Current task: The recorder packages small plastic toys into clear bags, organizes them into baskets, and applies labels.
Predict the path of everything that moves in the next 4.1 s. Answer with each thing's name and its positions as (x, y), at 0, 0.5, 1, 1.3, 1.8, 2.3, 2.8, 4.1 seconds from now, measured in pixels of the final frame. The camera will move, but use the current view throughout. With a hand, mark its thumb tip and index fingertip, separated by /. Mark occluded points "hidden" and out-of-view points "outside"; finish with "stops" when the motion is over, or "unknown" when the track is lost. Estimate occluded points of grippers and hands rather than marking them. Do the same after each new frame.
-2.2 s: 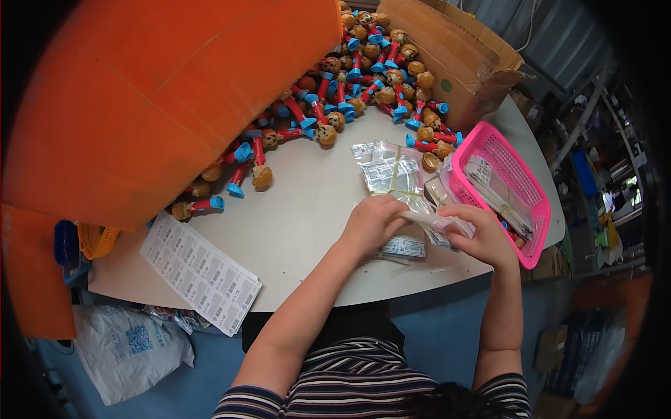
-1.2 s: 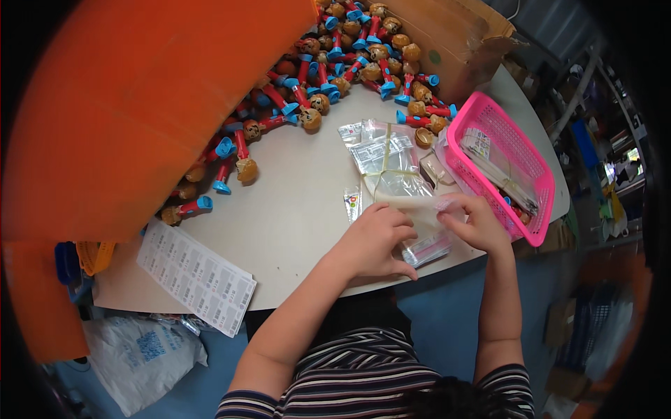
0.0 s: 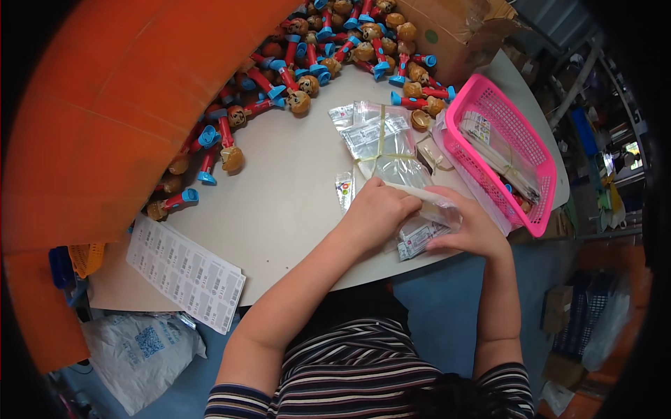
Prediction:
stack of clear plastic bags: (419, 201) (415, 197) (415, 198) (417, 197) (413, 196) (409, 195) (406, 207) (295, 230)
left hand: (411, 221)/(414, 211) (412, 231)/(409, 222) (416, 233)/(415, 218) (413, 214)/(406, 209) (412, 219)/(404, 207) (410, 216)/(401, 207) (396, 203)/(379, 157) (284, 240)/(253, 221)
right hand: (436, 221)/(430, 195) (435, 215)/(432, 200) (439, 213)/(431, 194) (433, 219)/(429, 198) (435, 215)/(430, 196) (436, 204)/(430, 188) (448, 240)/(445, 227) (337, 265)/(322, 256)

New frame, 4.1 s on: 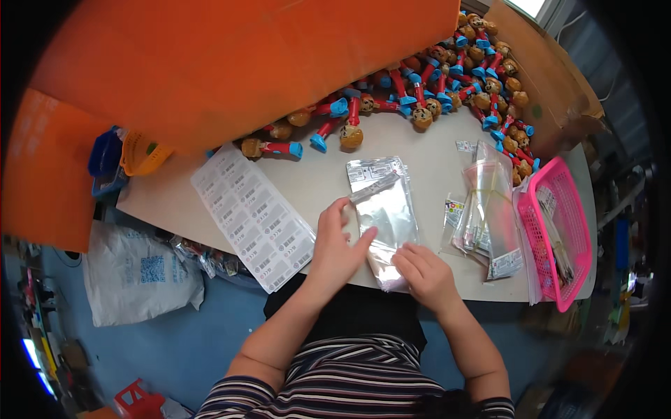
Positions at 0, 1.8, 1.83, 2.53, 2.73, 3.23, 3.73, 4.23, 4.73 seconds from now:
stack of clear plastic bags: (385, 224) (386, 225) (387, 225) (391, 224) (392, 216) (381, 210) (387, 213) (386, 212) (390, 217)
left hand: (373, 229)/(347, 200) (372, 229)/(354, 200) (372, 230)/(355, 200) (378, 228)/(358, 201) (380, 228)/(359, 196) (362, 227)/(343, 162) (359, 213)/(361, 192) (335, 202)/(334, 189) (335, 195)/(338, 179)
right hand: (404, 270)/(398, 257) (420, 229)/(426, 222) (420, 228)/(425, 221) (401, 226)/(425, 212) (402, 220)/(421, 204) (407, 232)/(407, 200) (406, 233)/(414, 213) (429, 230)/(446, 212) (434, 227)/(451, 216)

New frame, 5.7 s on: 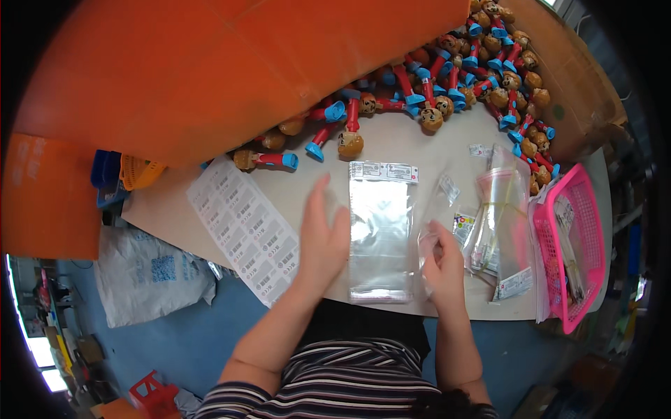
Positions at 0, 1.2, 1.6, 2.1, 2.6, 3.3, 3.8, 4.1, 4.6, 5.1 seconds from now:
single clear plastic bag: (435, 222) (392, 227) (381, 237) (384, 232) (384, 229) (382, 230) (377, 231) (377, 231) (377, 231) (444, 210)
left hand: (342, 205)/(331, 171) (384, 227)/(362, 200) (368, 200)/(349, 171) (373, 205)/(356, 173) (378, 206)/(365, 175) (364, 213)/(354, 185) (247, 244)/(215, 230) (247, 240)/(221, 227) (245, 236)/(223, 228) (243, 236)/(222, 229)
right hand: (419, 247)/(431, 226) (382, 232)/(392, 207) (386, 229)/(406, 190) (395, 208)/(413, 177) (390, 248)/(411, 216) (418, 232)/(430, 214) (377, 231)/(376, 220) (309, 223)/(312, 209) (432, 235)/(444, 223) (449, 224)/(462, 222)

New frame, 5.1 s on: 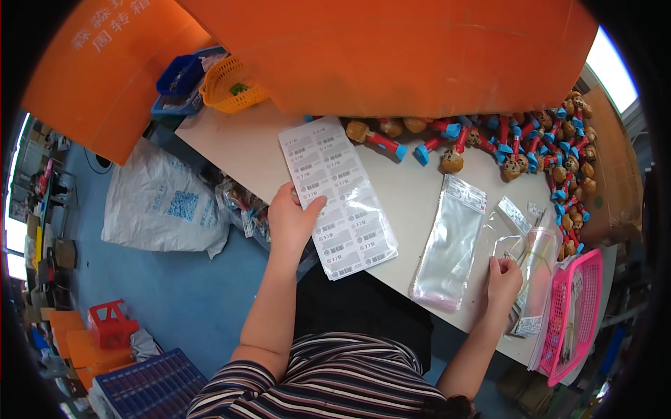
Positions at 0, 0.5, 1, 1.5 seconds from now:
single clear plastic bag: (501, 245) (464, 244) (453, 243) (503, 243)
sheet of barcode labels: (339, 198) (339, 198) (357, 200) (486, 285)
left hand: (321, 201)/(299, 185) (314, 201)/(299, 189) (309, 185)/(315, 180) (425, 357)/(434, 344)
right hand: (493, 261)/(502, 263) (476, 246)/(483, 241) (472, 245)/(494, 226) (521, 282)/(521, 247)

